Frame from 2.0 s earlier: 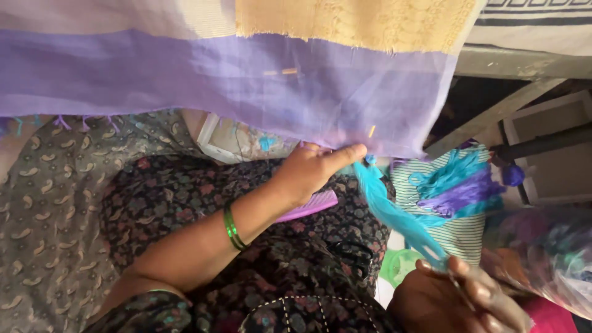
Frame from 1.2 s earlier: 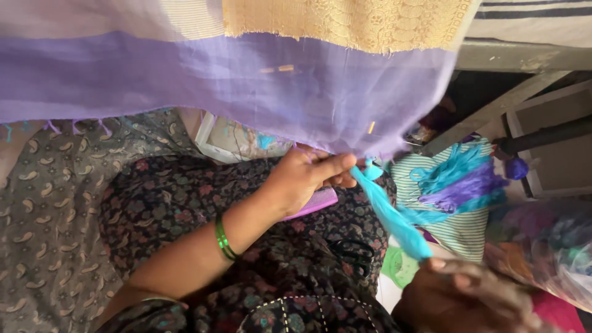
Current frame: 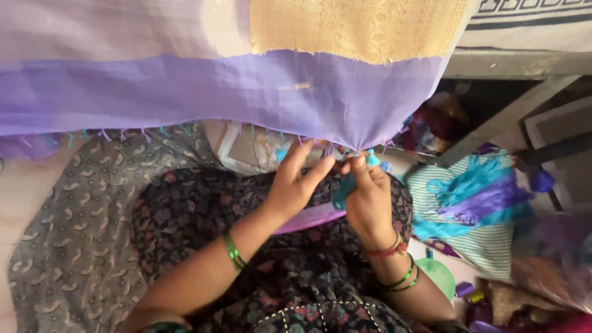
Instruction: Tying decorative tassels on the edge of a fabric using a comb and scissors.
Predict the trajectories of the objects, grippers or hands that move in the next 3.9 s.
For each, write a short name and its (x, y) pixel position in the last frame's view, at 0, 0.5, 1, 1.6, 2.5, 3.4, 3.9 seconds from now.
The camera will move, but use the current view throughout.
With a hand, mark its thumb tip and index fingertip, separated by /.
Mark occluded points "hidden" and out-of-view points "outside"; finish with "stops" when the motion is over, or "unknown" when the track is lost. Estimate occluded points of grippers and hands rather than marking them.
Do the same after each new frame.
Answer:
turquoise thread bundle: (344, 190) (358, 196) (360, 180) (357, 180) (345, 176) (343, 151) (349, 148)
pink comb: (307, 218) (307, 218) (307, 218) (307, 218) (307, 218) (319, 228) (377, 172)
purple and gold fabric: (294, 85) (300, 89) (297, 87) (305, 89) (300, 85) (302, 70) (303, 67)
left hand: (332, 161)/(333, 150) (359, 151)/(363, 148) (357, 162)/(363, 158) (351, 174)/(354, 170) (350, 152)/(348, 147) (358, 127)/(367, 132) (361, 131)/(367, 140)
right hand: (363, 160)/(350, 165) (369, 181)/(347, 188) (363, 187)/(347, 194) (359, 190)/(343, 206) (352, 162)/(343, 155) (344, 233)/(332, 223) (408, 179)/(389, 164)

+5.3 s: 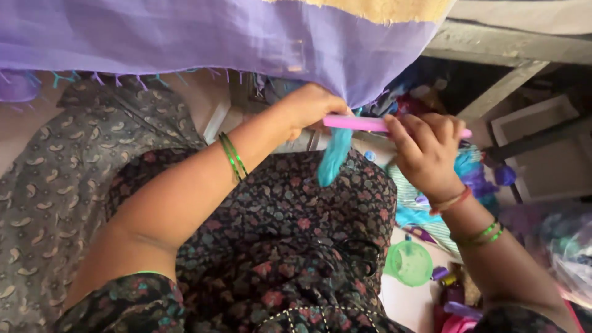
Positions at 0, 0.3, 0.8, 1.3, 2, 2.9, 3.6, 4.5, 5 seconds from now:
turquoise thread bundle: (335, 155) (337, 134) (335, 160) (339, 139) (342, 153) (351, 152) (336, 162) (347, 140) (334, 146)
pink comb: (384, 126) (347, 190) (306, 213) stops
purple and gold fabric: (285, 42) (284, 43) (288, 49) (276, 51) (285, 54) (290, 53) (293, 55) (286, 54) (284, 56)
left hand: (349, 112)/(351, 119) (347, 114)/(353, 123) (340, 151)/(348, 156) (344, 127)/(351, 132) (325, 117)/(318, 98) (335, 135)/(345, 131) (339, 137)/(348, 138) (347, 131)/(353, 136) (332, 138)/(323, 128)
right hand: (393, 139)/(385, 122) (358, 198)/(347, 187) (358, 121)/(344, 127) (341, 145)/(332, 145) (357, 148)/(334, 154) (364, 160)/(350, 172) (330, 183)/(319, 193) (344, 142)/(344, 131) (349, 123)/(341, 127)

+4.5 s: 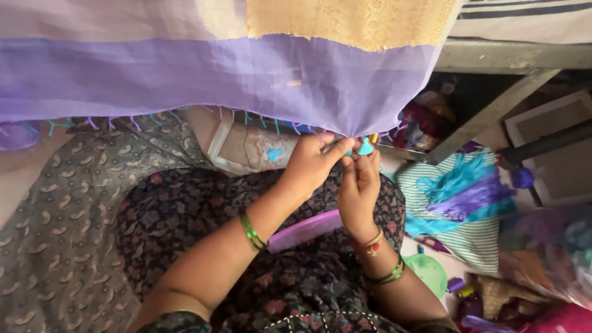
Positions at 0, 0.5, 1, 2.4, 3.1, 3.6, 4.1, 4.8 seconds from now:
turquoise thread bundle: (349, 154) (337, 160) (343, 175) (329, 169) (330, 168) (333, 163) (339, 163) (340, 177)
thin gold thread: hidden hidden hidden (378, 66) (380, 65) (378, 91) hidden hidden
left hand: (349, 146)/(355, 150) (333, 154)/(324, 145) (346, 148)/(354, 150) (344, 141)/(346, 140) (343, 144)/(346, 144) (345, 145)/(348, 144) (336, 142)/(344, 146) (342, 150)/(351, 152)
right hand: (346, 158)/(346, 146) (351, 137)/(343, 141) (349, 166)/(339, 174) (388, 125)/(388, 119) (380, 87)/(378, 81) (379, 112)/(381, 117) (423, 212)/(417, 213) (342, 187)/(339, 159)

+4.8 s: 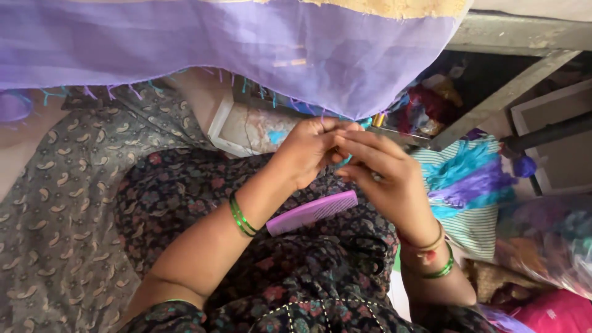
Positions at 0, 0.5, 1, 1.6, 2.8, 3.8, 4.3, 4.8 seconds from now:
turquoise thread bundle: (345, 159) (351, 144) (351, 145) (339, 138) hidden (304, 120) (312, 138) (311, 114)
purple and gold fabric: (285, 44) (285, 49) (281, 53) (279, 46) (234, 27) (263, 27) (275, 20) (278, 24)
thin gold thread: hidden (351, 168) (340, 169) (334, 160) (319, 99) (319, 106) (323, 104) (326, 103)
left hand: (348, 131)/(357, 133) (351, 129)/(359, 132) (353, 130)/(360, 134) (346, 121)/(351, 123) (319, 108)/(315, 99) (320, 113)/(319, 109) (329, 114)/(333, 114) (327, 113)/(327, 107)
right hand: (348, 169)/(346, 139) (352, 174)/(376, 158) (343, 175)/(370, 160) (345, 168)/(348, 154) (326, 85)/(322, 83) (322, 89)/(314, 88) (337, 118)/(336, 98) (334, 91)/(321, 86)

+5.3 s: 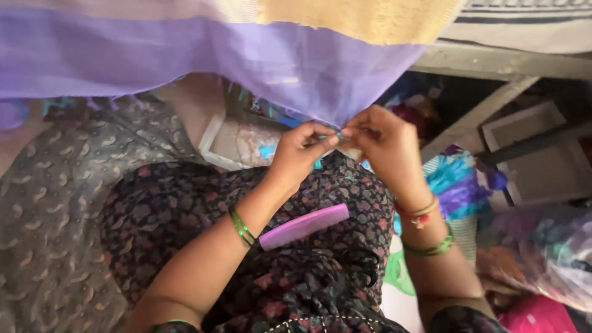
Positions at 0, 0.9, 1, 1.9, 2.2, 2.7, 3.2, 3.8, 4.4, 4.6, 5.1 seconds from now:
turquoise thread bundle: (320, 159) (331, 158) (328, 153) (318, 157) (315, 152) (313, 155) (324, 162) (346, 157) (346, 157) (346, 157) (338, 157)
thin gold thread: (337, 136) (333, 143) (331, 140) (336, 146) (339, 148) (331, 142) (323, 141) (343, 141) (344, 147) (349, 149) (338, 146)
left hand: (334, 142)/(333, 138) (332, 146)/(323, 143) (326, 141)/(318, 139) (335, 152)/(328, 147) (335, 156)/(333, 147) (330, 154)/(327, 145) (324, 146)/(319, 147) (330, 157)/(327, 153) (342, 168)/(341, 158) (334, 155)/(349, 139) (333, 141)/(323, 143)
right hand: (350, 131)/(351, 125) (338, 139)/(339, 141) (337, 140)/(339, 143) (342, 136)/(351, 138) (349, 154)/(345, 147) (346, 152)/(336, 142) (334, 149)/(324, 140) (349, 142)/(349, 136) (348, 158)/(349, 156) (351, 158)/(353, 157) (360, 155)/(344, 147)

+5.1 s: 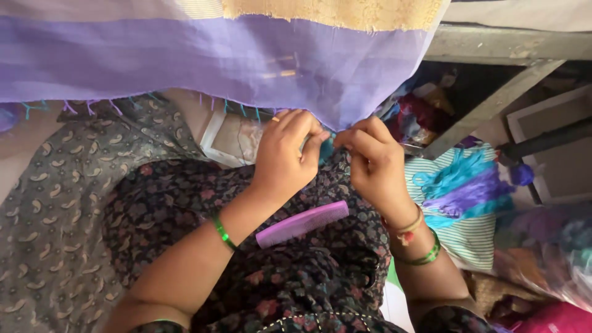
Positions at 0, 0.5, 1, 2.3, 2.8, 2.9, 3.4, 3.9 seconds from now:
turquoise thread bundle: (327, 150) (331, 138) (308, 161) hidden (337, 163) (333, 157) (316, 161) (314, 149)
thin gold thread: (332, 138) (335, 142) hidden (345, 146) (346, 143) (346, 144) (330, 146) hidden
left hand: (326, 133)/(315, 135) (329, 142)/(325, 144) (325, 138)/(320, 133) (336, 151)/(331, 147) (329, 142)/(325, 139) (326, 138)/(323, 137) (312, 144)/(308, 144) (318, 152)/(315, 150)
right hand: (355, 146)/(338, 139) (343, 147)/(340, 138) (336, 128)/(338, 118) (372, 142)/(379, 134) (359, 146)/(361, 145) (358, 143)/(363, 142) (339, 152)/(343, 152) (339, 229)/(336, 222)

